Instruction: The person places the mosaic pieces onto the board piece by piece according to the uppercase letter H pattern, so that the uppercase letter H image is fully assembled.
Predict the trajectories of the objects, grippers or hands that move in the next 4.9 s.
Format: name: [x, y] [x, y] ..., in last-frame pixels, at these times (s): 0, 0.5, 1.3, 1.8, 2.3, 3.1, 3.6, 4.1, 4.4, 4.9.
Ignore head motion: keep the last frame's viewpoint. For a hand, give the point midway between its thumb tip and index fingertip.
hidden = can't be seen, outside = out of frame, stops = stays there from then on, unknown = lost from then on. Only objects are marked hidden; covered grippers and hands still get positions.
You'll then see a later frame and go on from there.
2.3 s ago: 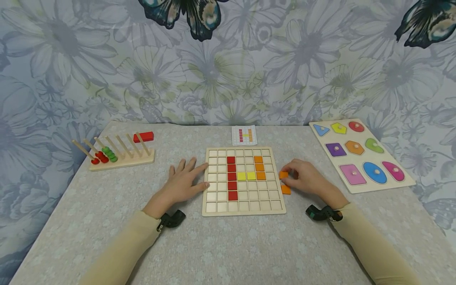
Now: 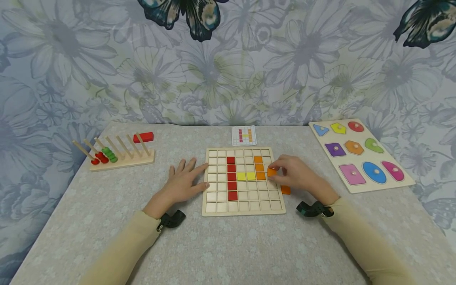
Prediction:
orange square mosaic tile: [272, 172] [268, 177] [263, 181] [262, 181] stops
right hand: [263, 174] [258, 178] [255, 182] [255, 183] [255, 183] [254, 185] [254, 185] [261, 179] [271, 179] [278, 186]

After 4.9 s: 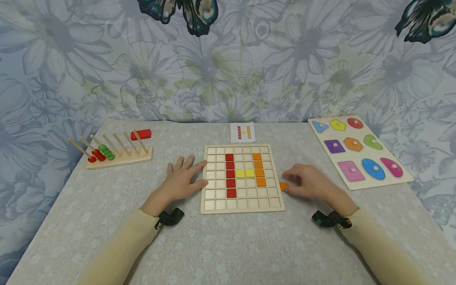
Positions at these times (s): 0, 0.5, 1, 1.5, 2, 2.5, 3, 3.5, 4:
orange square mosaic tile: [284, 186] [284, 186] [285, 185] [285, 185] [285, 185] [289, 180] [283, 178] [272, 181] [268, 183]
right hand: [277, 183] [276, 186] [277, 187] [277, 186] [277, 187] [281, 182] [276, 180] [264, 182] [259, 186]

